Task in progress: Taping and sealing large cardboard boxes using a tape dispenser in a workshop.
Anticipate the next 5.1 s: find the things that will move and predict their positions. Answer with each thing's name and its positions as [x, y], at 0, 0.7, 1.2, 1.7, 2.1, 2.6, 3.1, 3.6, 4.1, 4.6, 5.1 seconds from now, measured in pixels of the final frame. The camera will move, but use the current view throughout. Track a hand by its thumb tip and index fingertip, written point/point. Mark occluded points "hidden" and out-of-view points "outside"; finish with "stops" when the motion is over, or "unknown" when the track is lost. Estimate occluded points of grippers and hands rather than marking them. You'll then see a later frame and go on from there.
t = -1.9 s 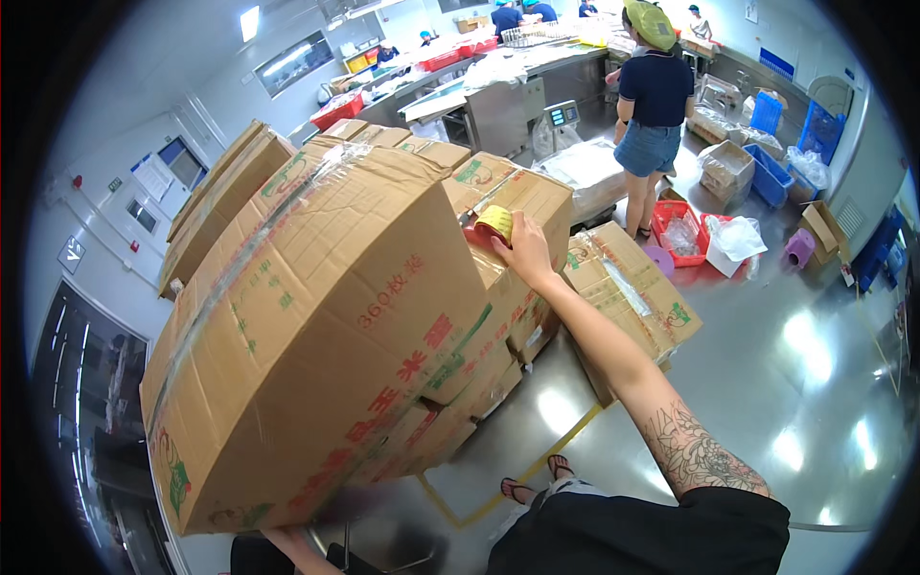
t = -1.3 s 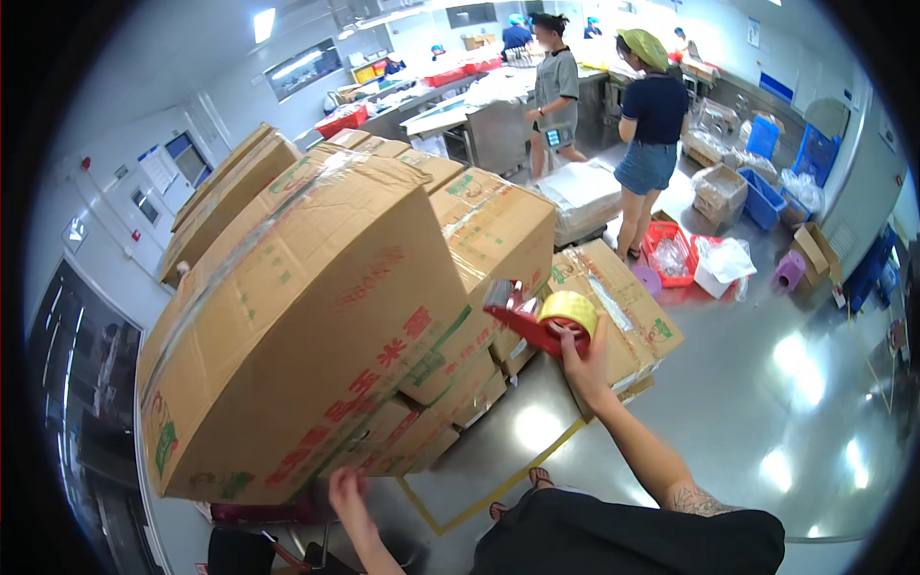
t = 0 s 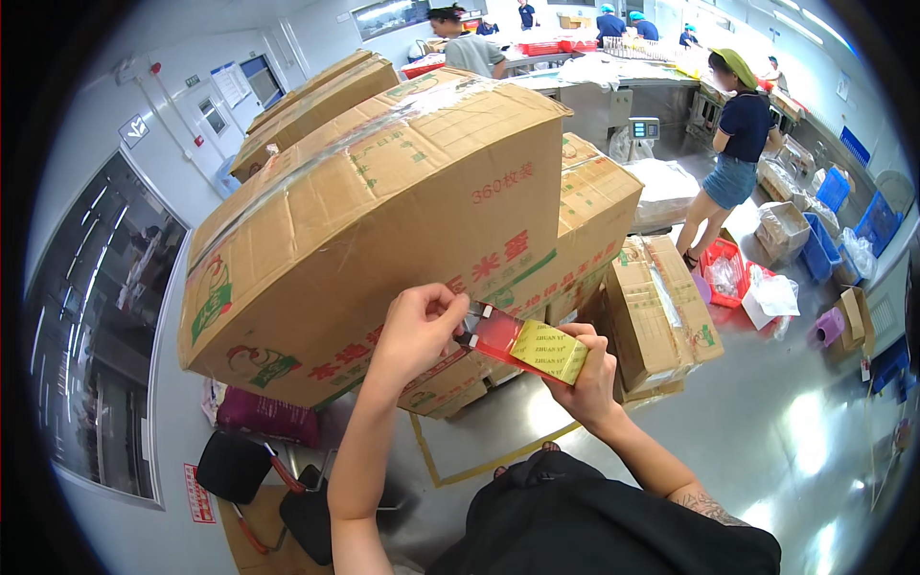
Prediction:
red tape dispenser with yellowish tape roll: [526, 346] [522, 357] [527, 356] [513, 362] [508, 367] [507, 370] [517, 381] [515, 384] [508, 369] [491, 366] [491, 376]
left hand: [467, 299]/[459, 320] [461, 317]/[452, 329] [463, 317]/[459, 335] [444, 312]/[443, 337] [433, 315]/[441, 346] [436, 324]/[439, 352] [497, 430]/[507, 378] [487, 430]/[491, 381] [444, 388]/[438, 346] [418, 335]/[414, 334] [412, 344]/[404, 355]
right hand: [529, 368]/[570, 342] [533, 373]/[567, 349] [534, 379]/[577, 348] [524, 404]/[552, 355] [529, 404]/[542, 368] [528, 408]/[543, 373] [532, 418]/[540, 379] [532, 421]/[544, 380] [528, 406]/[546, 366] [533, 384]/[526, 380] [514, 412]/[529, 377]

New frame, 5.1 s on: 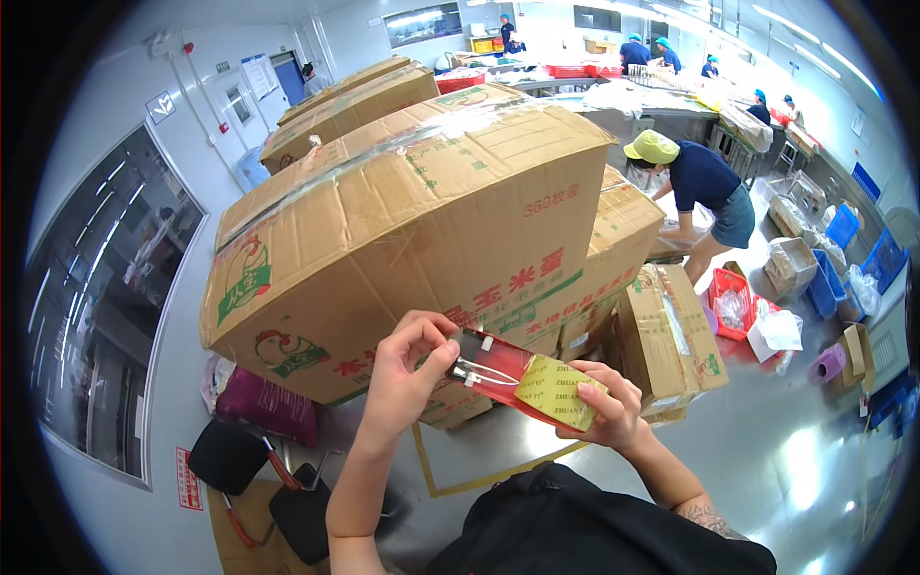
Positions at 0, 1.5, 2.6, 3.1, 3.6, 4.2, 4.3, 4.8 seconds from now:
red tape dispenser with yellowish tape roll: [526, 382] [488, 310] [429, 281] [430, 277] [442, 274] [479, 337] [486, 360] [526, 431]
left hand: [456, 345]/[446, 355] [420, 300]/[419, 250] [392, 200]/[380, 209] [391, 186]/[385, 186] [338, 224]/[368, 207] [367, 262]/[390, 215] [369, 263]/[394, 216] [372, 262]/[408, 213]
right hand: [542, 420]/[566, 384] [541, 322]/[496, 322] [446, 343]/[464, 292] [449, 308]/[433, 300] [470, 313]/[454, 311] [494, 397]/[494, 382] [500, 424]/[499, 403] [524, 479]/[527, 469]

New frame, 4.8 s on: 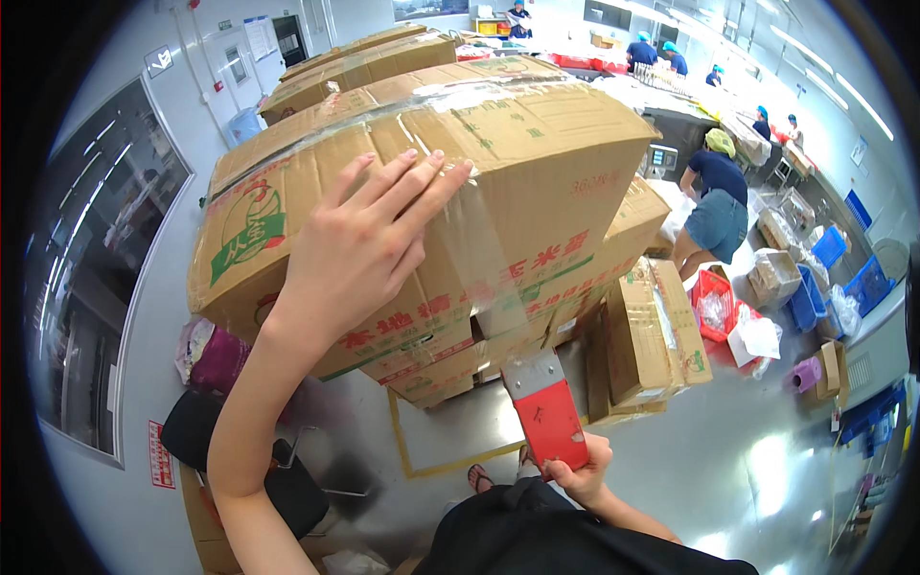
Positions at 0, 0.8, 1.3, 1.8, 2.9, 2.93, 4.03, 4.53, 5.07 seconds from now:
red tape dispenser with yellowish tape roll: [546, 413] [540, 433] [542, 433] [528, 423] [499, 367] [498, 365] [499, 381] [502, 396] [504, 388]
left hand: [410, 216]/[463, 165] [454, 217]/[473, 164] [453, 221]/[464, 158] [459, 203]/[449, 154] [468, 226]/[446, 153] [469, 227]/[447, 152] [422, 351]/[426, 343] [478, 333]/[477, 330] [458, 340]/[451, 336]
right hand: [545, 463]/[545, 453] [538, 446]/[539, 448] [541, 438]/[542, 449] [529, 427]/[535, 442] [501, 372]/[506, 386] [501, 371]/[506, 385] [498, 383]/[501, 394] [502, 400]/[502, 408] [505, 392]/[504, 401]

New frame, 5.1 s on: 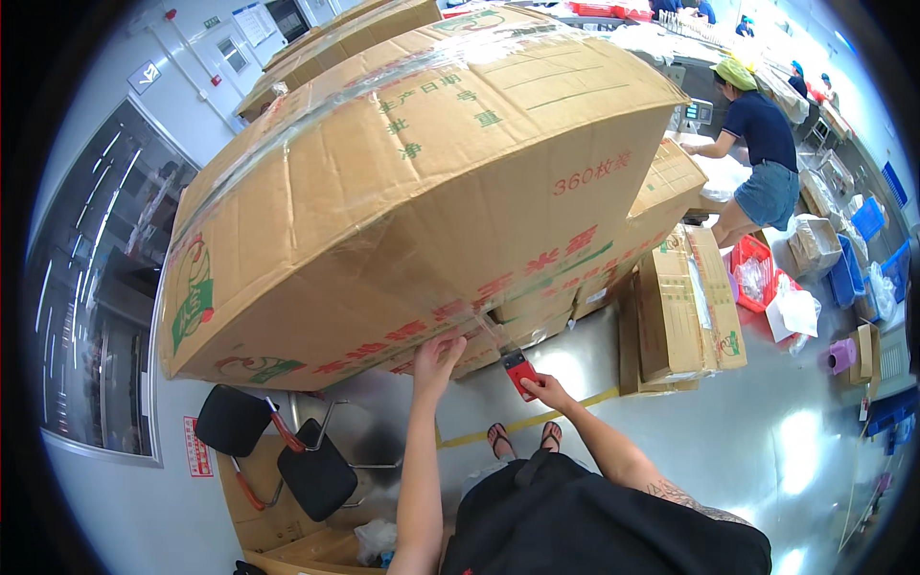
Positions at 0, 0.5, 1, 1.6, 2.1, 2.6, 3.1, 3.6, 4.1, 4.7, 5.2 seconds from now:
red tape dispenser with yellowish tape roll: [522, 374] [512, 361] [517, 366] [526, 389] [522, 376] [504, 374] [521, 401] [502, 367] [493, 371] [498, 384] [517, 313]
large printed cardboard box: [417, 197] [415, 208] [401, 206] [384, 200] [359, 152] [348, 115] [353, 124] [346, 131] [381, 145] [387, 146] [370, 143]
left hand: [461, 339]/[455, 331] [487, 319]/[480, 315] [429, 347]/[443, 319] [406, 384]/[431, 324] [356, 289]/[408, 271] [332, 136]/[319, 77] [343, 151]/[339, 92] [242, 183]/[213, 158] [297, 299]/[302, 291] [289, 312]/[296, 305] [455, 328]/[469, 323]
right hand: [522, 379]/[522, 386] [513, 366]/[512, 373] [518, 368]/[518, 377] [529, 397]/[529, 399] [525, 386]/[524, 388] [508, 381]/[507, 397] [525, 410]/[525, 424] [506, 368]/[509, 385] [500, 378]/[501, 393] [503, 391]/[501, 402] [524, 344]/[544, 332]

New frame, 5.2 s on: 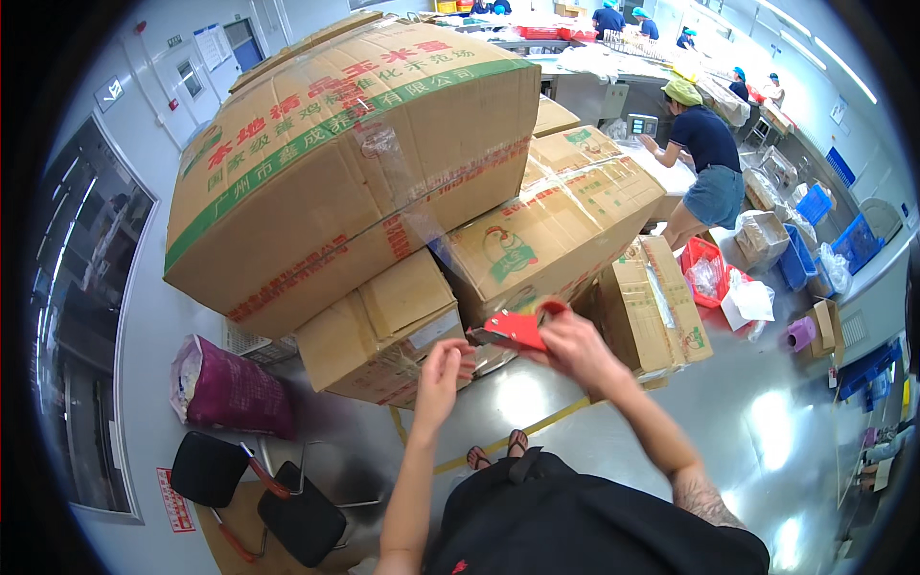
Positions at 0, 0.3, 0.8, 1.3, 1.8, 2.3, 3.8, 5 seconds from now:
red tape dispenser with yellowish tape roll: [523, 328] [538, 267] [536, 237] [538, 230] [538, 230] [538, 230] [491, 228] [602, 313]
large printed cardboard box: [355, 170] [355, 170] [355, 170] [356, 179] [355, 176] [358, 178] hidden [348, 146]
left hand: [455, 350]/[466, 344] [420, 325]/[430, 321] [325, 342]/[334, 339] [223, 339]/[227, 329] [226, 320]/[238, 305] [190, 327]/[202, 308] unknown
right hand: [527, 357]/[543, 344] [560, 275]/[559, 265] [554, 252]/[551, 230] [602, 182]/[597, 183] [524, 117]/[505, 127] [521, 49]/[504, 74] [500, 262]/[504, 235] [607, 330]/[603, 343]

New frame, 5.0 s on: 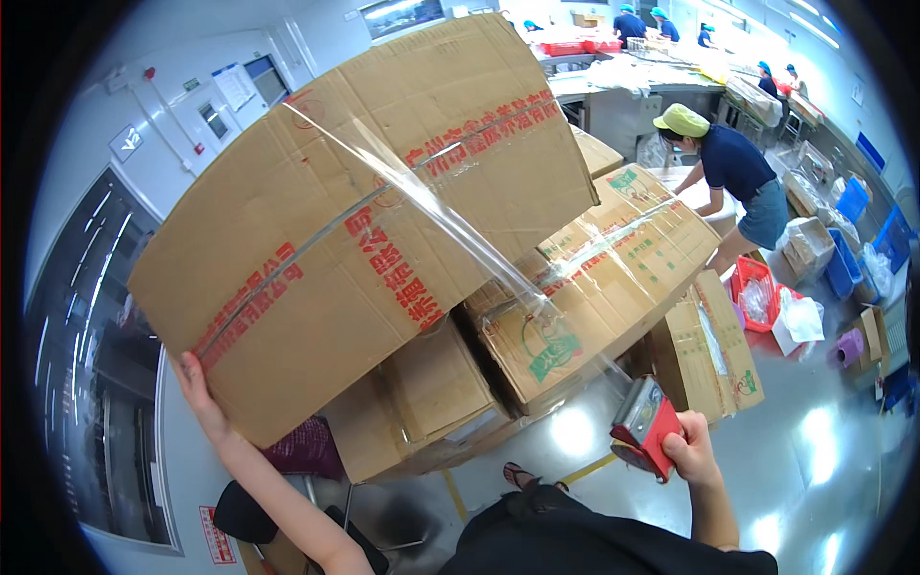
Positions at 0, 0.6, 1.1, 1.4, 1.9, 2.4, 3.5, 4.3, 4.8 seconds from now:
red tape dispenser with yellowish tape roll: [648, 427] [528, 479] [523, 436] [486, 425] [471, 420] [470, 422] [523, 352] [563, 471] [598, 458]
large printed cardboard box: [367, 223] [358, 217] [361, 211] [365, 213] [356, 223] [364, 201] [379, 215] [375, 228] [373, 235]
left hand: [181, 357]/[174, 334] [185, 342]/[175, 321] [179, 315]/[179, 294] [177, 301]/[177, 278] [169, 275]/[170, 264] [250, 225]/[210, 217] [370, 131]/[320, 83] unknown
right hand: [652, 449]/[647, 456] [531, 486]/[529, 494] [528, 440]/[528, 458] [487, 428]/[485, 441] [475, 423]/[478, 444] [474, 424]/[480, 448] [539, 371]/[548, 362] [564, 479]/[565, 478] [593, 471]/[601, 465]

